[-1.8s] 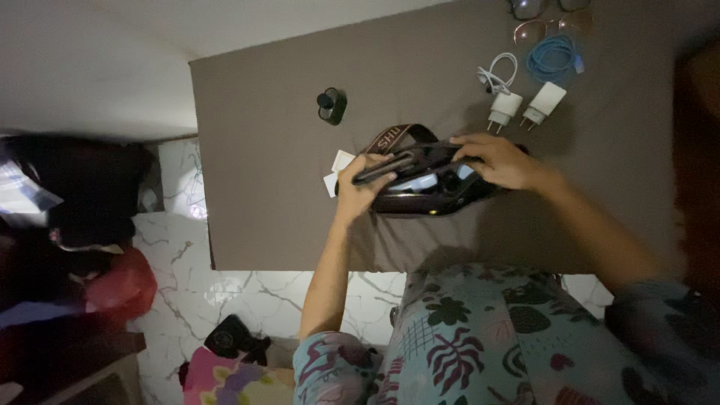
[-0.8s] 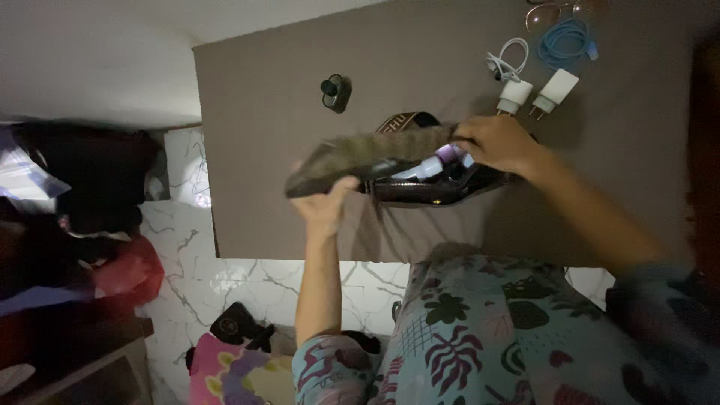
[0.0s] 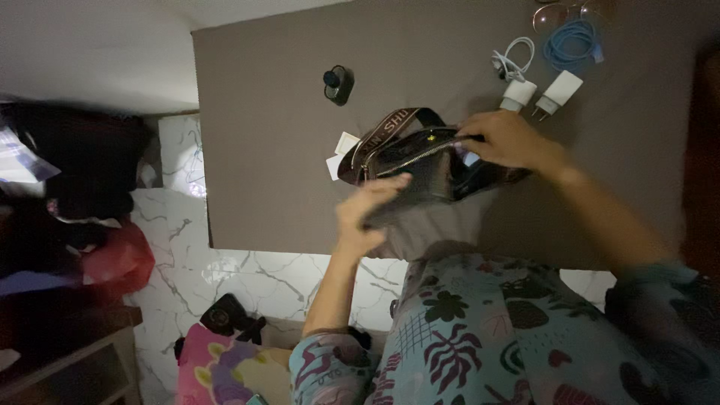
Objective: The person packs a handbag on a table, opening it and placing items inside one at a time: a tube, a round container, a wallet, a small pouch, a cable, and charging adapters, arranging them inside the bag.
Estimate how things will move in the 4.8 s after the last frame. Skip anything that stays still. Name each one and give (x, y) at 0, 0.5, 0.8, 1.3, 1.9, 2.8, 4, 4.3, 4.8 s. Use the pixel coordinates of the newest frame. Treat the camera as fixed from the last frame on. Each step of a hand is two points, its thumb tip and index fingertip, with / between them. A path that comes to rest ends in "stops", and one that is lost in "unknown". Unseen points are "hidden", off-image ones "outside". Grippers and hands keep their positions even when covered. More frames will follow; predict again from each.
long brown patterned wallet: (412, 183) (416, 170) (421, 166) (416, 162) (409, 171) hidden hidden hidden hidden
left hand: (400, 225)/(394, 198) (442, 178)/(445, 173) (437, 169)/(442, 158) (438, 160)/(438, 158) (463, 170)/(473, 158) (445, 179)/(456, 148) (444, 155)/(449, 144) (436, 167)/(429, 155) (441, 196)/(425, 194)
right hand: (461, 147)/(457, 138) (466, 152)/(462, 145) (477, 148)/(480, 140) (482, 150)/(480, 139) (485, 151)/(483, 138) (511, 143)/(508, 130) (465, 150)/(471, 135) (458, 153)/(446, 120) (451, 143)/(450, 123)

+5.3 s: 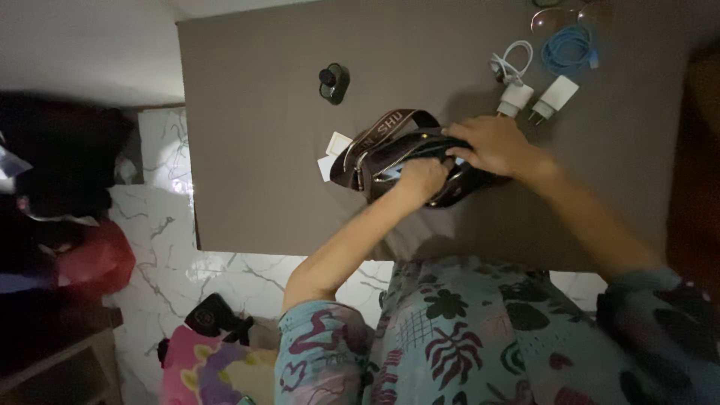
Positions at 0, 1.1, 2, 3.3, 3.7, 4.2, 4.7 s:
purple bottle with round white cap: hidden (417, 167) (392, 181) (402, 188) (400, 182) (395, 175) (391, 165)
left hand: (441, 173)/(446, 165) (403, 185)/(400, 172) (385, 200)/(381, 183) (419, 190)/(394, 188) (422, 189)/(396, 189) (416, 178)/(392, 183) (418, 166)/(386, 174)
right hand: (450, 155)/(446, 133) (447, 156)/(438, 130) (402, 182)/(397, 169) (424, 189)/(434, 171) (427, 193)/(432, 159) (434, 185)/(431, 160) (437, 182)/(439, 174)

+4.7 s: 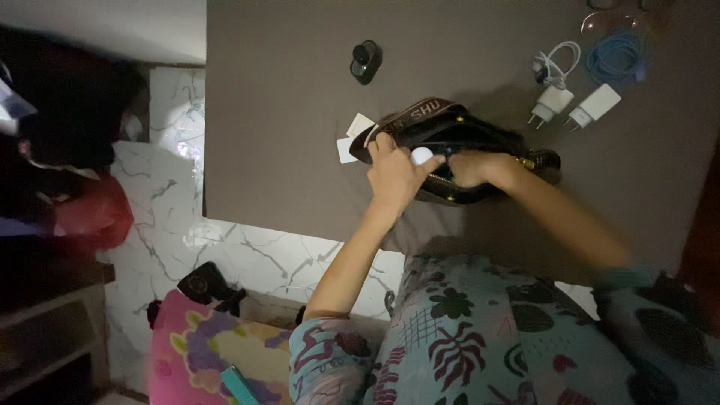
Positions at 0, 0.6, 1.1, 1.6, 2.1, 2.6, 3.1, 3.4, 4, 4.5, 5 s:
dark brown handbag with lettered strap: (454, 156) (450, 164) (453, 166) (471, 159) (472, 156) (483, 157) (479, 154) (478, 154) (468, 154) stops
small dark glass perfume bottle: (364, 61) (364, 61) (364, 61) (363, 63) (416, 125) (427, 132) (395, 143) (443, 153) (498, 162) (495, 157) (489, 161)
purple bottle with round white cap: (422, 156) (456, 162) (490, 167) (490, 167) (490, 167) (490, 167) (490, 167) (490, 167) hidden hidden hidden
left hand: (442, 161)/(407, 165) (466, 167)/(457, 165) (393, 112)/(392, 108) (375, 73)/(349, 59) (408, 145)/(395, 133) (432, 150)/(420, 131) (403, 159)/(392, 145) (442, 171)/(433, 140) (493, 177)/(491, 145) (494, 176)/(480, 150) (471, 162)/(461, 143)
right hand: (454, 179)/(456, 171) (492, 173)/(488, 164) (503, 169)/(493, 156) (529, 152)/(526, 141) (521, 160)/(524, 146) (499, 170)/(505, 169) (476, 174)/(478, 173) (490, 169)/(493, 163) (530, 155)/(543, 139) (528, 155)/(540, 139) (528, 153)/(536, 145)

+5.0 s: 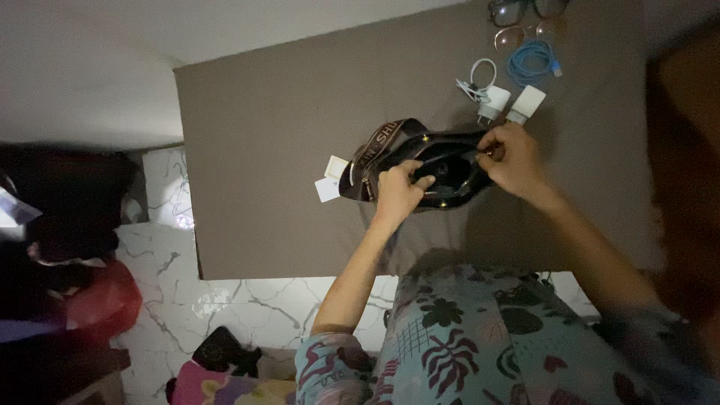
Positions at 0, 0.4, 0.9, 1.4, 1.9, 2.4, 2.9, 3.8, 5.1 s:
left hand: (431, 176)/(419, 161) (433, 181)/(424, 166) (441, 179)/(426, 164) (442, 179)/(435, 171) (487, 168)/(487, 147) (490, 156)/(484, 152) (488, 155)/(480, 159) (422, 175)/(413, 179) (348, 181)/(330, 172)
right hand: (480, 158)/(484, 149) (476, 163)/(480, 151) (483, 159)/(480, 149) (493, 157)/(498, 150) (500, 159)/(502, 163) (504, 164)/(506, 162) (486, 172)/(477, 147) (485, 165)/(482, 146) (474, 178)/(470, 149)

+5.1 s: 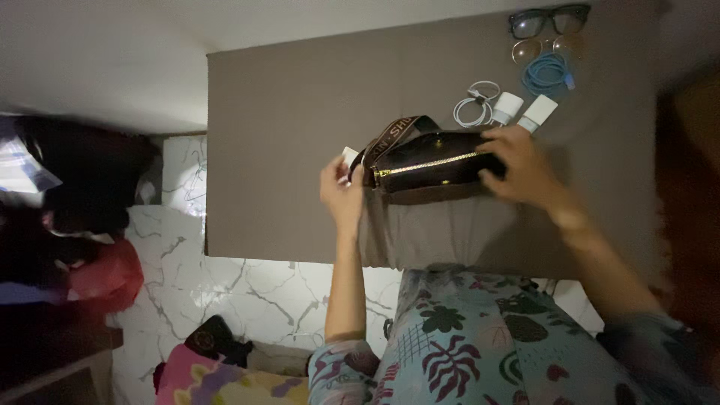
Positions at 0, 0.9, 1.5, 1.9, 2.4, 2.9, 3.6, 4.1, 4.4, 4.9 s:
coiled blue cable: (546, 74) (546, 74) (546, 74) (546, 74) (546, 74) (546, 74) (557, 78) (463, 121) (447, 159) (440, 153)
left hand: (359, 170)/(343, 160) (414, 124)/(422, 114) (415, 123)/(424, 115) (425, 130)/(427, 120) (423, 132)/(424, 121) (418, 137)/(415, 126) (419, 140)/(416, 126) (426, 135)/(425, 123) (429, 137)/(431, 120) (429, 137)/(432, 120)
right hand: (481, 177)/(479, 148) (455, 189)/(436, 154) (451, 207)/(435, 163) (447, 205)/(436, 161) (445, 199)/(442, 163) (574, 117)/(570, 101) (572, 87)/(580, 77) (486, 126)/(488, 119) (472, 173)/(470, 155) (451, 163)/(459, 154)

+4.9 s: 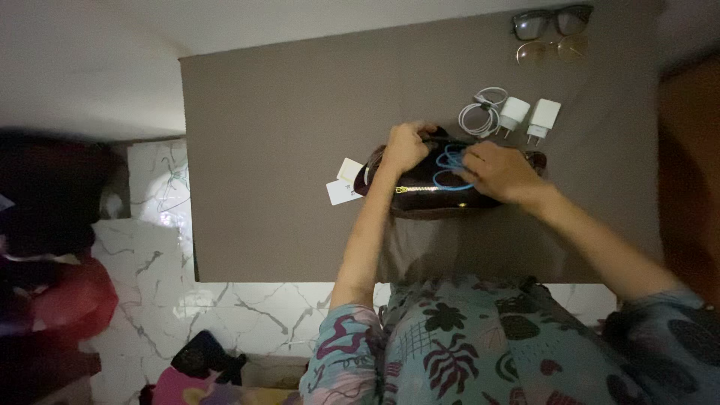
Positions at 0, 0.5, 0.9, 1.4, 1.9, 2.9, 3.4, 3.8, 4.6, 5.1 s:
coiled blue cable: (454, 166) (449, 162) (456, 169) (455, 160) (451, 159) (448, 151) hidden hidden hidden hidden
left hand: (432, 144)/(434, 126) (434, 145)/(436, 135) (433, 147)/(434, 136) (431, 148)/(434, 136) (428, 148)/(434, 134) (433, 148)/(435, 137) (436, 151)/(438, 140) (435, 150)/(436, 139) (434, 151)/(437, 141) (432, 145)/(432, 135)
right hand: (461, 174)/(468, 163) (458, 162)/(461, 156) (471, 185)/(457, 160) (473, 166)/(488, 163) (459, 167)/(457, 151) (461, 168)/(455, 160) (475, 149)/(476, 150) (470, 171)/(477, 177) (434, 174)/(481, 179) (433, 167)/(474, 168)

